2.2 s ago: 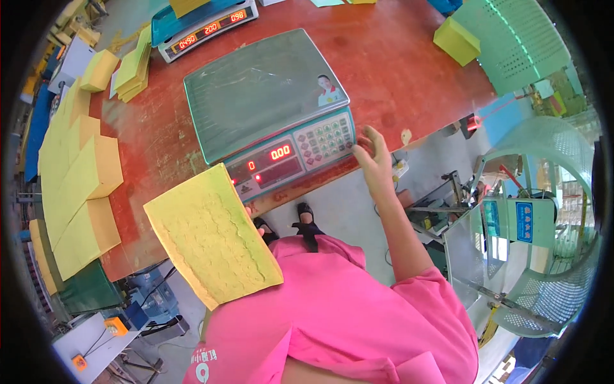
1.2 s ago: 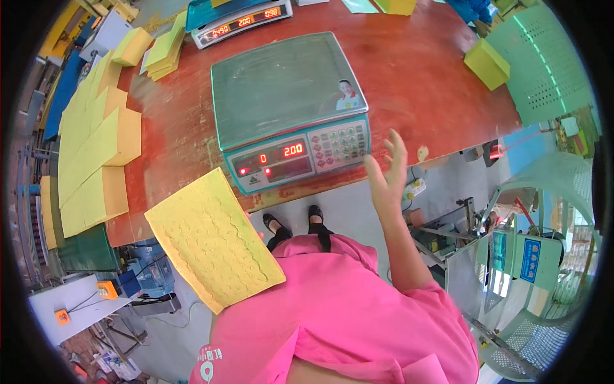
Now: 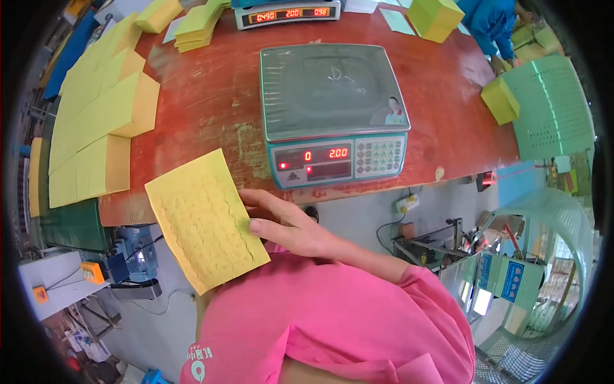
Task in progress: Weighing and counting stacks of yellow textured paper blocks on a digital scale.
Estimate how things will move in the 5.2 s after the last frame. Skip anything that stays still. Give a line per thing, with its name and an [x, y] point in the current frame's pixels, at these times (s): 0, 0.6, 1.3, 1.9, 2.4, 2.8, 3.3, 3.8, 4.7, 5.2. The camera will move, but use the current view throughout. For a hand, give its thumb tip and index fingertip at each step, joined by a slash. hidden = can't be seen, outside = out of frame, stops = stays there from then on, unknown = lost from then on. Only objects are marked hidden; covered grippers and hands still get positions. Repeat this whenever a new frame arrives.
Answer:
yellow embossed paper stack: [206, 221] [286, 151] [350, 53] [340, 63] stops
yellow embossed paper stack: [132, 106] [132, 106] [132, 106] [132, 106] [132, 106] [132, 106] [132, 106] [136, 104] [166, 153] [178, 146]
right hand: [254, 225]/[239, 195] [340, 174]/[316, 138] [398, 60]/[382, 55] [381, 35]/[363, 42] [398, 50]/[390, 47] [415, 170]/[405, 163] [369, 145]/[355, 139] [170, 141]/[162, 142] [220, 158]/[213, 152] [174, 132]/[181, 125]

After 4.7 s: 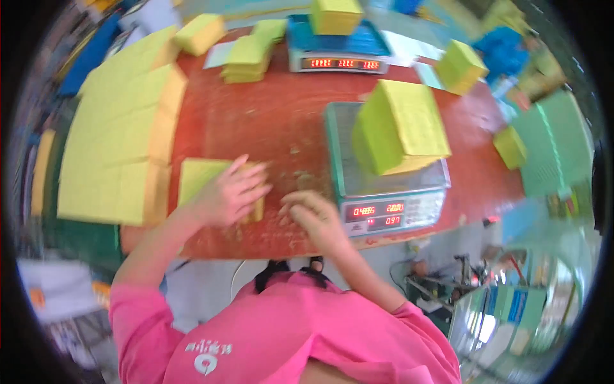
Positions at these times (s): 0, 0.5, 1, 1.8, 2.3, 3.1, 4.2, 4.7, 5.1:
yellow embossed paper stack: [400, 128] [400, 128] [400, 128] [400, 128] [400, 128] [400, 128] [399, 156] [408, 160] [408, 160]
yellow embossed paper stack: [219, 190] [227, 183] [238, 244] [248, 265] [430, 91] [431, 96] [409, 94] [422, 120] [422, 120]
left hand: [250, 206]/[267, 186] [206, 259]/[212, 253] [216, 271]/[230, 255] [216, 293]/[222, 269] [431, 78]/[407, 76] [432, 83]/[398, 77] [383, 97]/[379, 96] [238, 239]/[241, 230] [262, 273]/[269, 268]
right hand: [294, 208]/[285, 201] [233, 171]/[236, 163] [254, 249]/[264, 231] [302, 260]/[299, 230] [456, 101]/[438, 97] [445, 109]/[429, 107] [429, 99]/[404, 92] [474, 193]/[468, 187] [409, 261]/[403, 258]

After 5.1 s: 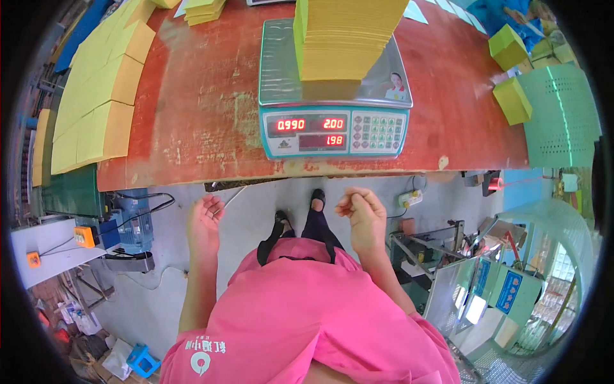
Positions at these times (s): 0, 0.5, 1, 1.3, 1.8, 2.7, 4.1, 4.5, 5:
thin bundle of yellow sheets: hidden hidden hidden hidden hidden outside [430, 104] stops
left hand: [198, 202]/[208, 198] [228, 207]/[240, 207] [243, 133]/[251, 119] outside outside [386, 28]/[418, 10] outside outside outside
right hand: [359, 195]/[350, 191] [309, 223]/[300, 220] [316, 192]/[306, 189] [338, 175]/[326, 173] [357, 172]/[347, 170] [447, 5]/[416, 2] [447, 109]/[439, 99] [438, 120]/[432, 111] [429, 117]/[422, 108]

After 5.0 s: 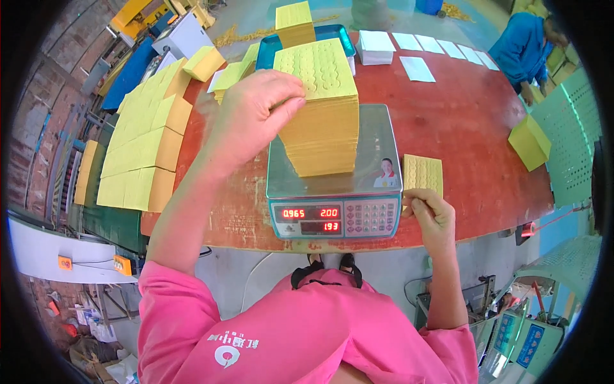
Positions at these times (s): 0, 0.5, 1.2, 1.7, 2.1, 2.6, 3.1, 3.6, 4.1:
few yellow embossed sheets: [315, 69] [421, 196] [425, 183] [419, 185] [419, 185] [419, 185] [419, 185] [419, 185] hidden
few yellow embossed sheets: hidden hidden hidden hidden hidden hidden [313, 72] [310, 70] [427, 174]
left hand: [295, 103]/[296, 95] [389, 266]/[404, 249] [285, 256]/[282, 236] [279, 258]/[276, 239] [252, 239]/[254, 220] [297, 121]/[303, 93] [302, 107]/[301, 98] [294, 103]/[294, 98] [381, 250]/[391, 226]
right hand: [415, 202]/[409, 194] [440, 206]/[433, 180] [439, 188]/[438, 173] [446, 188]/[450, 173] [446, 177]/[448, 164] [427, 173]/[425, 159] [426, 183]/[422, 172] [413, 179]/[406, 171] [446, 192]/[446, 164]

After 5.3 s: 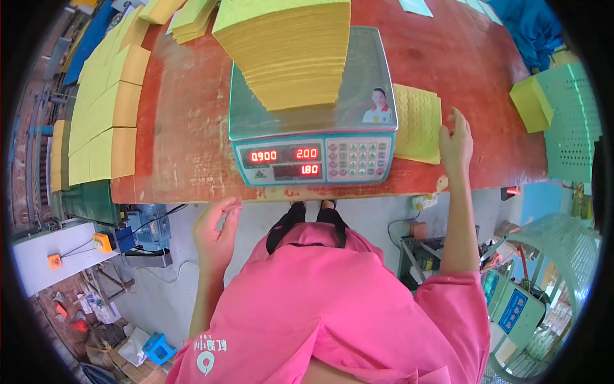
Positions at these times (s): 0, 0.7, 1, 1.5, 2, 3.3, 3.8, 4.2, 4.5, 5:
yellow embossed paper stack: [296, 88] [288, 100] [301, 134] [309, 138] [450, 119] [489, 132] [487, 119] stops
yellow embossed paper stack: [286, 31] [284, 33] [301, 68] [305, 71] [452, 69] [519, 98] stops
yellow paper block: [531, 105] [531, 105] [531, 105] [531, 105] [531, 105] [519, 121] [508, 177] [504, 179] [509, 206] [464, 200]
right hand: [446, 130]/[452, 112] [336, 62]/[331, 50] [354, 111]/[354, 94] [341, 135]/[321, 130] [464, 125]/[448, 116] [529, 101]/[525, 106] [527, 167]/[520, 179] [508, 192]/[498, 185] [514, 228]/[511, 218] [491, 210]/[488, 185]

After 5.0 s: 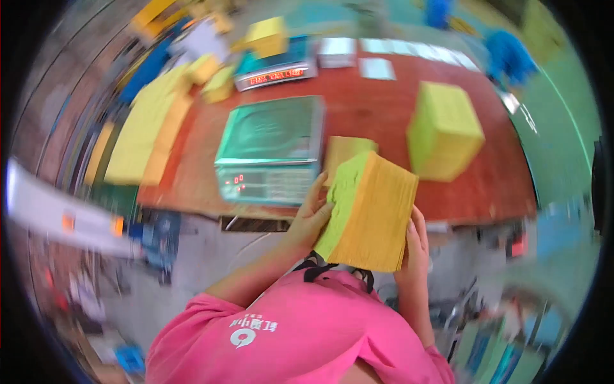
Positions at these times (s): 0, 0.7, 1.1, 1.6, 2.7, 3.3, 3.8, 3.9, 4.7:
yellow paper block: [368, 211] [199, 183] [193, 187] [189, 185] [209, 178] [200, 174] [203, 174] [205, 176] [196, 175]
bent bundle of yellow sheets: hidden hidden hidden hidden [169, 163] [170, 161] [176, 183] [181, 186] [151, 167]
left hand: [331, 204]/[326, 177] [196, 194]/[194, 183] [179, 192]/[188, 188] [179, 192]/[185, 189] [157, 165]/[165, 161] [158, 164]/[166, 159] [166, 185]/[175, 177] [171, 188]/[180, 178] [146, 174]/[156, 161]
right hand: [408, 223]/[407, 202] [206, 175]/[210, 168] [211, 178]/[218, 170] [200, 184]/[209, 176] [225, 184]/[217, 179] [207, 192]/[209, 181] [216, 185]/[223, 178] [219, 188]/[226, 181] [207, 182]/[227, 184]

